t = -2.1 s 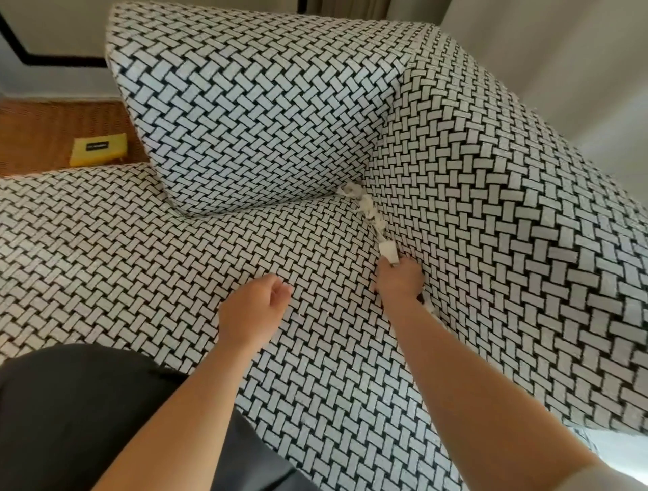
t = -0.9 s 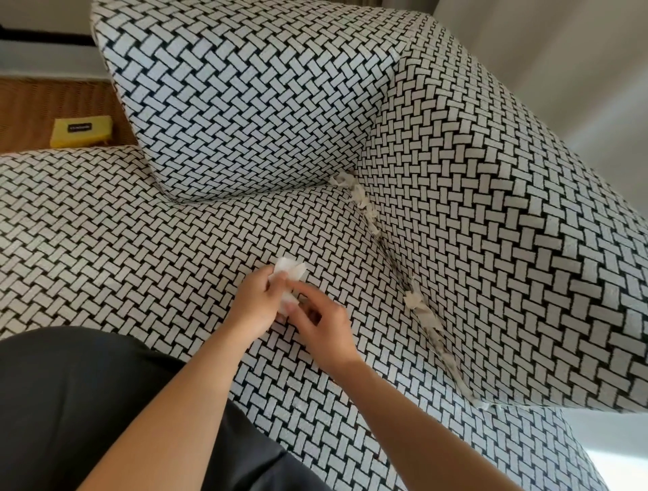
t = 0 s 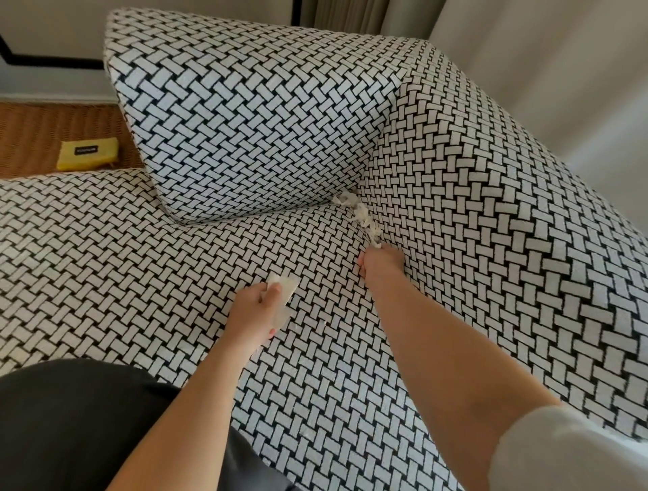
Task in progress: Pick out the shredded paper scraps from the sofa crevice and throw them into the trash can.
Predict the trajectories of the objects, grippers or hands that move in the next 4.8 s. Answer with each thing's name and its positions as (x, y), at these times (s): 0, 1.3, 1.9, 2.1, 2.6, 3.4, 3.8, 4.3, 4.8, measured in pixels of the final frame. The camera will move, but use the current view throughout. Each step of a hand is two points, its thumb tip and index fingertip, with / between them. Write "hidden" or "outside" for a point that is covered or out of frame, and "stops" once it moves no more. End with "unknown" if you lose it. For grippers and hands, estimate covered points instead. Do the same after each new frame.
white paper scrap: (282, 293) outside outside outside hidden hidden hidden hidden hidden
small wad of shredded paper: (376, 239) outside outside hidden hidden hidden hidden hidden hidden
left hand: (278, 285)/(282, 302) outside outside outside outside (233, 285)/(239, 289) (352, 276)/(350, 273) (381, 265)/(386, 248) (388, 268)/(376, 252)
right hand: (368, 255)/(365, 249) outside outside outside outside (347, 292)/(348, 269) (370, 288)/(372, 273) (392, 294)/(377, 296) (404, 294)/(390, 289)

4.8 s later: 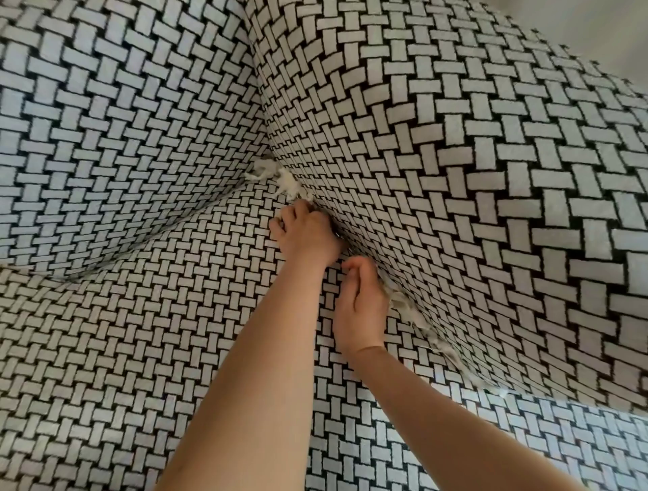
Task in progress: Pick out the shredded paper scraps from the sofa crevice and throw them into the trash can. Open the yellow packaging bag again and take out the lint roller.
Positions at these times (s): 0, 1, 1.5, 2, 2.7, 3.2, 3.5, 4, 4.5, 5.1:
small round coin: hidden (332, 238) (211, 320) outside hidden hidden hidden hidden hidden hidden
left hand: (338, 236)/(321, 219) (338, 233)/(333, 235) (206, 319)/(214, 319) outside outside outside outside outside outside unknown
right hand: (355, 271)/(340, 268) (341, 266)/(336, 266) (250, 293)/(243, 280) outside outside outside outside outside outside unknown

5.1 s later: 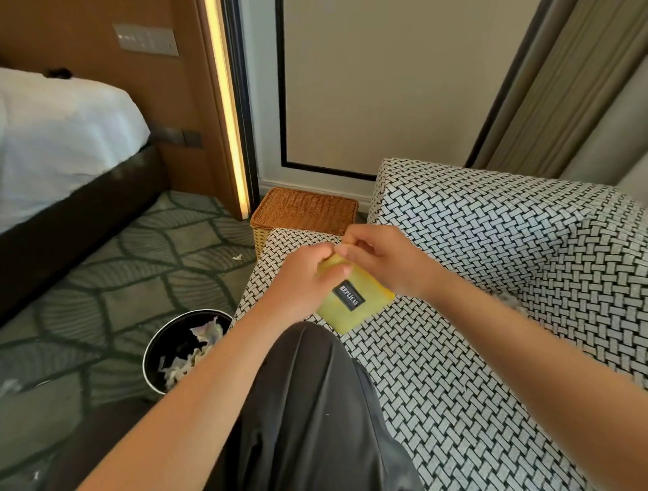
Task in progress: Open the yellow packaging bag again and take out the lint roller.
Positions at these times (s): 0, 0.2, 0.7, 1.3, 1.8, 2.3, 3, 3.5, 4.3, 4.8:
yellow zip pouch: (352, 294) (365, 320) (337, 361) (317, 372) (310, 385) (310, 390) (309, 374) (305, 394) (291, 393) (281, 363)
left hand: (350, 263)/(347, 266) (364, 280)/(355, 300) (320, 313)/(318, 343) (290, 343)/(279, 356) (280, 348)/(291, 354) (284, 364)/(293, 353) (268, 336)/(255, 321) (343, 403)/(323, 331) (267, 348)/(265, 361) (239, 328)/(248, 343)
right hand: (335, 246)/(353, 263) (351, 255)/(372, 286) (329, 296)/(339, 322) (375, 319)/(386, 338) (356, 315)/(367, 340) (301, 340)/(285, 343) (341, 327)/(371, 339) (312, 355)/(354, 378) (257, 310)/(291, 330) (345, 292)/(361, 318)

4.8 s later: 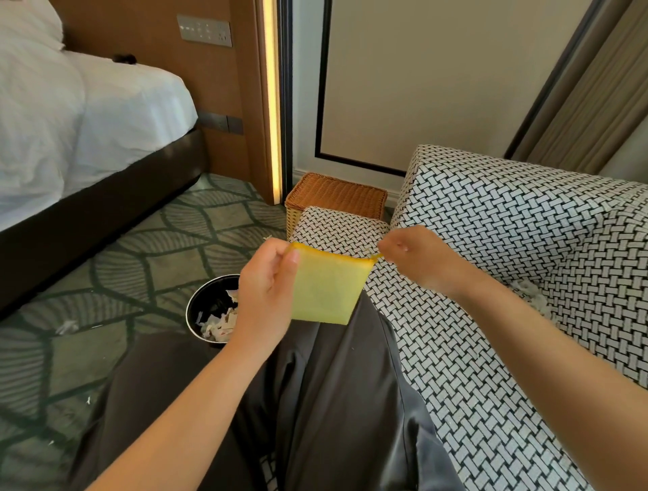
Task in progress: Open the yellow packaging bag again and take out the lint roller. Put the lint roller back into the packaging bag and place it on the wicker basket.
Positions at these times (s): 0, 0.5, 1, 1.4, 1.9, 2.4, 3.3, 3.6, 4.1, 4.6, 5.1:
yellow zip pouch: (326, 284) (343, 238) (339, 221) (345, 220) (342, 212) (344, 203) stops
white paper strip: hidden hidden hidden hidden hidden hidden hidden hidden hidden (602, 432) (590, 420)
left hand: (299, 247)/(302, 264) (321, 207)/(330, 217) (321, 210)/(325, 218) (327, 218)/(327, 216) (329, 203)/(327, 201) (332, 201)/(336, 202) (344, 203)/(344, 213) (344, 233)/(345, 224) (353, 263)/(350, 273) (447, 303)/(441, 300) (493, 386)/(488, 388)
right hand: (381, 239)/(393, 262) (384, 201)/(347, 235) (349, 210)/(349, 216) (360, 211)/(357, 192) (353, 206)/(355, 195) (356, 199)/(351, 195) (351, 208)/(351, 212) (355, 235)/(358, 219) (388, 294)/(394, 274) (506, 375)/(512, 360) (585, 425)/(592, 420)

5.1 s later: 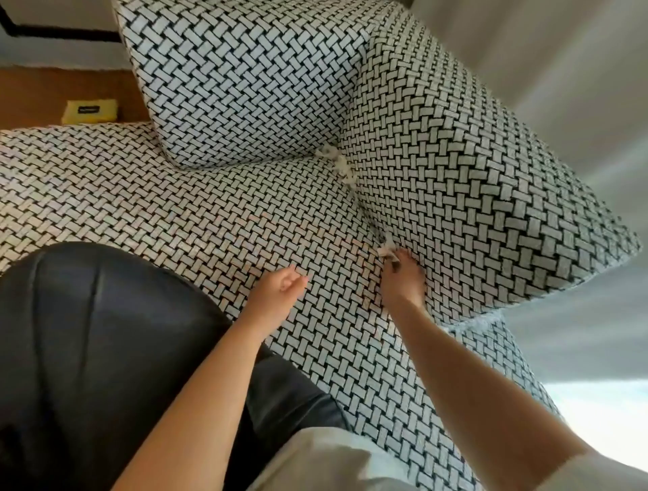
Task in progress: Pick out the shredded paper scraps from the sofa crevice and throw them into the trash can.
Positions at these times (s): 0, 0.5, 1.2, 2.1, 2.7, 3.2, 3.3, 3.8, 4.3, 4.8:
white paper strip: (389, 255) (383, 261) (300, 282) (288, 282) (251, 258) outside outside outside hidden hidden
paper wad with colored specks: (387, 247) (387, 247) (387, 247) (333, 247) (284, 248) (38, 189) outside outside hidden hidden
left hand: (309, 275)/(309, 275) (309, 286)/(312, 296) (291, 273)/(298, 282) (279, 272)/(286, 279) (238, 254)/(254, 257) outside outside outside outside outside
right hand: (387, 259)/(392, 252) (383, 265)/(380, 264) (312, 281)/(308, 276) (382, 262)/(384, 256) (283, 245)/(269, 256) (63, 162)/(49, 174) outside outside outside (65, 178)/(72, 182)

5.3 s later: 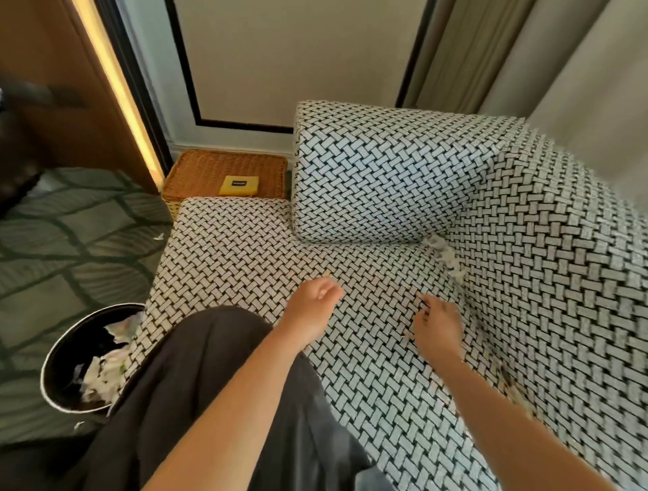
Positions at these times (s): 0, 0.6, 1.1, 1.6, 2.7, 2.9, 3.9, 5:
clump of white paper shreds: (447, 255) (447, 255) (447, 253) (448, 252) (448, 251) (444, 246) (450, 256) (437, 246)
left hand: (345, 285)/(342, 282) (384, 286)/(381, 266) (405, 257)/(383, 238) (422, 249)/(402, 246) (435, 236)/(433, 239) (423, 230)/(426, 228) (447, 249)/(446, 241) (425, 249)/(426, 254)
right hand: (420, 316)/(426, 300) (448, 276)/(462, 282) (441, 264)/(445, 283) (450, 265)/(445, 280) (453, 258)/(443, 270) (452, 258)/(444, 273) (451, 263)/(446, 272) (436, 247)/(438, 246)

